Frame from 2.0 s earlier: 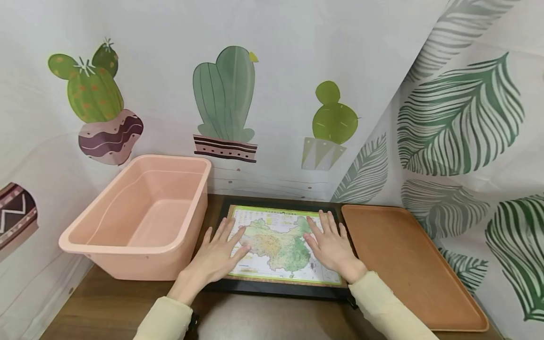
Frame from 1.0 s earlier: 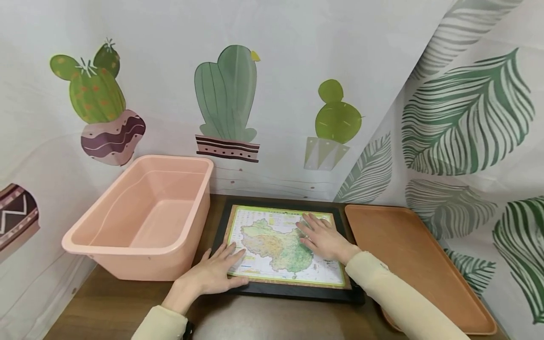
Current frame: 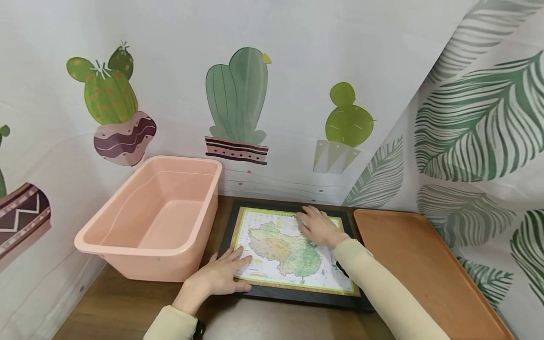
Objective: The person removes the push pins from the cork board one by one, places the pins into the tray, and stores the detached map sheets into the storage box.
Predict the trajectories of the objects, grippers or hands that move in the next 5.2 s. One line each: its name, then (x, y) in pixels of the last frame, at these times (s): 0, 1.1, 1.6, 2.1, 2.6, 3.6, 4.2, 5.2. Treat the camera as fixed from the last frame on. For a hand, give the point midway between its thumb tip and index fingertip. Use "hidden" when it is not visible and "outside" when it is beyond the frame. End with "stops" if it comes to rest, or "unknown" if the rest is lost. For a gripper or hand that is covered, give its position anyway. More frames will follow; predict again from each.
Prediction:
small push pin: hidden (296, 214) (294, 215) (295, 215) (295, 215) (295, 214) (300, 213) (350, 224)
right hand: (299, 220) (297, 216) (296, 216) (296, 215) (296, 215) (295, 213) (301, 212) (356, 223)

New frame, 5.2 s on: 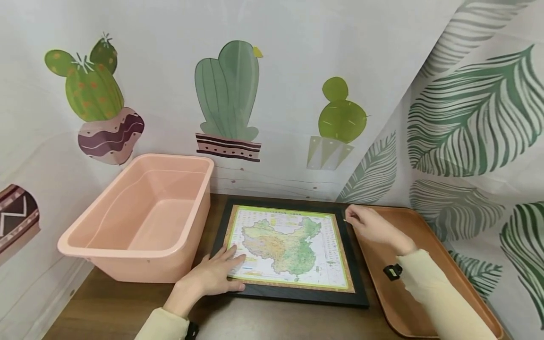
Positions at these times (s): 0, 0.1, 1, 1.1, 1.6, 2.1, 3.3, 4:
small push pin: (344, 221) (354, 219) (397, 236) (398, 238) (394, 248) stops
right hand: (350, 220) (359, 221) (402, 237) (402, 239) (398, 249) (394, 248) (386, 228) (349, 228)

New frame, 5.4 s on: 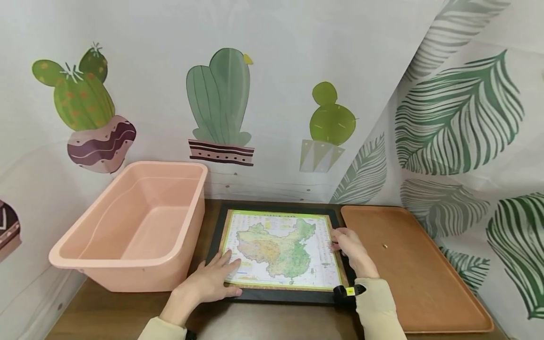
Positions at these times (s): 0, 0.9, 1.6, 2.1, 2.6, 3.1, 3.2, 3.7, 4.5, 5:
green-bordered map sheet: (280, 248) (281, 247) (283, 243) (287, 239) (293, 236) (293, 227) (293, 226) (291, 217) (272, 215) (246, 208)
right hand: (333, 232) (333, 232) (335, 227) (339, 223) (347, 220) (353, 216) (354, 216) (357, 213) (340, 211) (320, 203)

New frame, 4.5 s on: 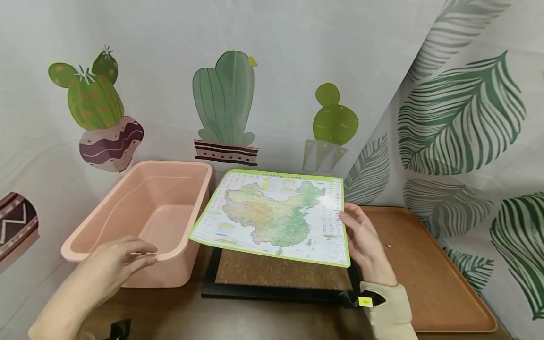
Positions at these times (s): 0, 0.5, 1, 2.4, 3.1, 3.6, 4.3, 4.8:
green-bordered map sheet: (275, 213) (250, 206) (217, 195) (176, 208) (177, 212) (178, 213) stops
right hand: (342, 210) (323, 201) (291, 179) (212, 176) (210, 178) (209, 177) (209, 180) (223, 188)

